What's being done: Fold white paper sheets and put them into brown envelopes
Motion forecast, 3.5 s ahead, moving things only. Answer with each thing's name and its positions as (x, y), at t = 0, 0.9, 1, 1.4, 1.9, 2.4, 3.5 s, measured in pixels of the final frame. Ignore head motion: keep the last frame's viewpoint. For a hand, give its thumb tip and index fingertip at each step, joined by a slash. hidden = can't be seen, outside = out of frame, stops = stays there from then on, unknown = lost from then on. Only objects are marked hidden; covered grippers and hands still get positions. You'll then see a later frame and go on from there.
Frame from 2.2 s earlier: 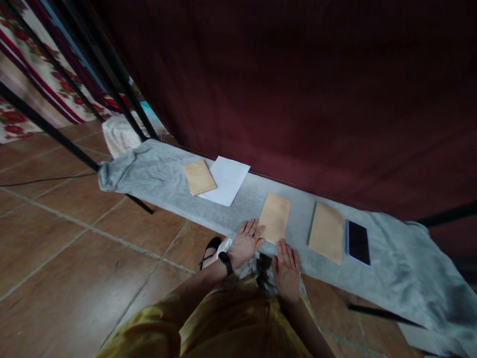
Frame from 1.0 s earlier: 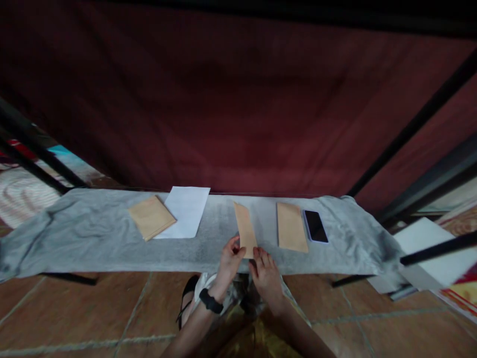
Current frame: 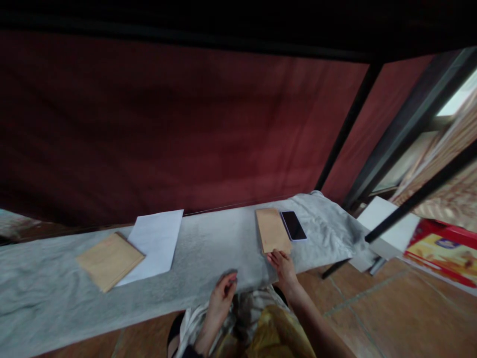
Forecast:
left hand: (236, 283)/(237, 277) (233, 286)/(237, 281) (233, 286)/(236, 282) (206, 280)/(213, 272) (173, 269)/(171, 263) (165, 272)/(169, 269) (155, 267)/(153, 275)
right hand: (274, 249)/(275, 256) (274, 252)/(272, 258) (274, 253)/(272, 258) (272, 255)/(272, 261) (272, 257)/(272, 262) stops

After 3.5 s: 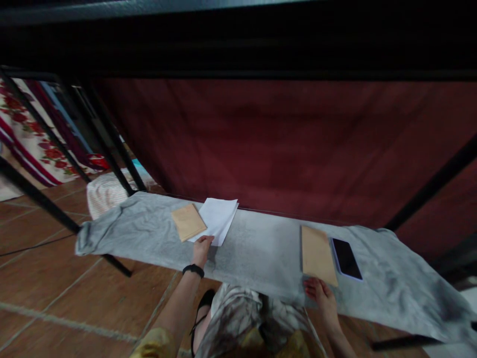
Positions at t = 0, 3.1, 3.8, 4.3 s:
white paper sheet: (215, 220) (267, 245) stops
left hand: (214, 237)/(212, 242) (257, 269)/(253, 255) (259, 264)/(263, 250) (257, 260)/(253, 246)
right hand: (316, 280)/(311, 284) (289, 265)/(285, 257) (263, 257)/(261, 248) (269, 260)/(272, 249)

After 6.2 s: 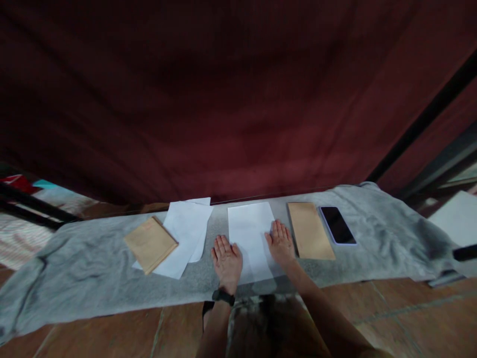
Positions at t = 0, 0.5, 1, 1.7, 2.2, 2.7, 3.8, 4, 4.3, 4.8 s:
left hand: (232, 247)/(222, 237) (248, 225)/(248, 213) (243, 219)/(238, 210) (229, 228)/(222, 220) (247, 247)/(245, 233) (236, 255)/(228, 242) (250, 279)/(244, 260) (247, 282)/(237, 262) (240, 285)/(231, 266) (257, 283)/(256, 261)
right hand: (268, 235)/(274, 223) (250, 221)/(249, 214) (252, 215)/(253, 207) (266, 216)/(273, 208) (252, 243)/(252, 230) (268, 244)/(271, 230) (270, 273)/(267, 255) (275, 274)/(273, 255) (279, 274)/(279, 255) (271, 278)/(266, 259)

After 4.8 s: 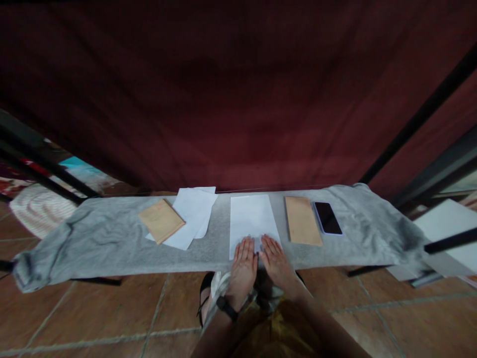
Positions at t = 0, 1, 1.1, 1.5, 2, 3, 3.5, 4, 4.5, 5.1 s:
white paper sheet: (253, 225) (253, 225) (253, 225) (253, 225) (253, 225) (254, 254) (251, 235) stops
left hand: (251, 259)/(252, 241) (251, 245)/(250, 231) (252, 242)/(253, 229) (243, 238)/(240, 225) (234, 240)/(230, 233) (223, 269)/(226, 262) (228, 246)/(225, 236) (229, 248)/(224, 236) (248, 242)/(249, 228) (246, 238)/(246, 225)
right hand: (264, 255)/(260, 240) (260, 243)/(259, 231) (256, 239)/(254, 229) (261, 236)/(261, 225) (271, 238)/(272, 227) (280, 258)/(273, 248) (277, 246)/(274, 247) (278, 249)/(277, 245) (254, 238)/(252, 229) (252, 236)/(253, 225)

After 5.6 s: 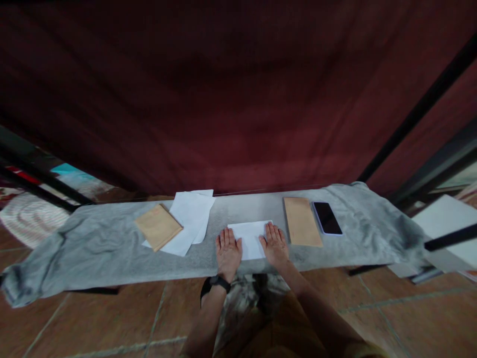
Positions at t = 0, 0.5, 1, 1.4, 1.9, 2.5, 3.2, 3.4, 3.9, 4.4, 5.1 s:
left hand: (238, 240)/(232, 229) (255, 239)/(252, 227) (249, 244)/(251, 229) (251, 241)/(250, 228) (242, 243)/(235, 231) (235, 248)/(228, 236) (263, 239)/(258, 227) (261, 236)/(256, 224) (246, 239)/(241, 227) (245, 240)/(243, 227) (240, 242)/(234, 230)
right hand: (262, 238)/(266, 225) (265, 238)/(267, 226) (249, 234)/(249, 226) (258, 237)/(261, 225) (265, 241)/(269, 228) (263, 256)/(261, 241) (265, 262)/(265, 246) (265, 262)/(265, 246) (264, 255)/(263, 243) (252, 237)/(251, 227) (266, 241)/(270, 227)

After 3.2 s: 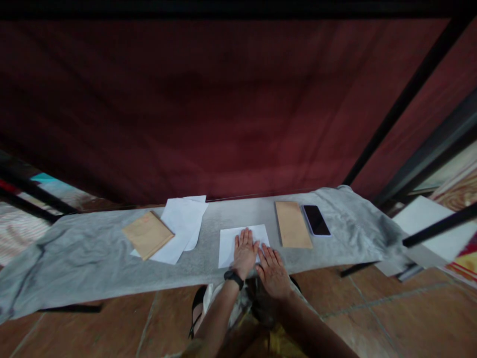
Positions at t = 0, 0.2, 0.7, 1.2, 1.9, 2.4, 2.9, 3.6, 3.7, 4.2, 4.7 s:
left hand: (256, 243)/(251, 232) (253, 241)/(248, 229) (238, 244)/(233, 232) (237, 245)/(235, 233) (232, 247)/(226, 236) (225, 252)/(223, 244) (235, 245)/(234, 239) (230, 254)/(222, 235) (227, 255)/(219, 235) (230, 254)/(230, 240) (240, 253)/(234, 241)
right hand: (258, 266)/(257, 250) (258, 267)/(257, 250) (256, 259)/(256, 247) (244, 243)/(244, 232) (258, 246)/(262, 232) (255, 266)/(254, 251) (253, 257)/(248, 240) (258, 260)/(251, 265) (255, 266)/(249, 270) (254, 257)/(252, 245) (255, 257)/(256, 242)

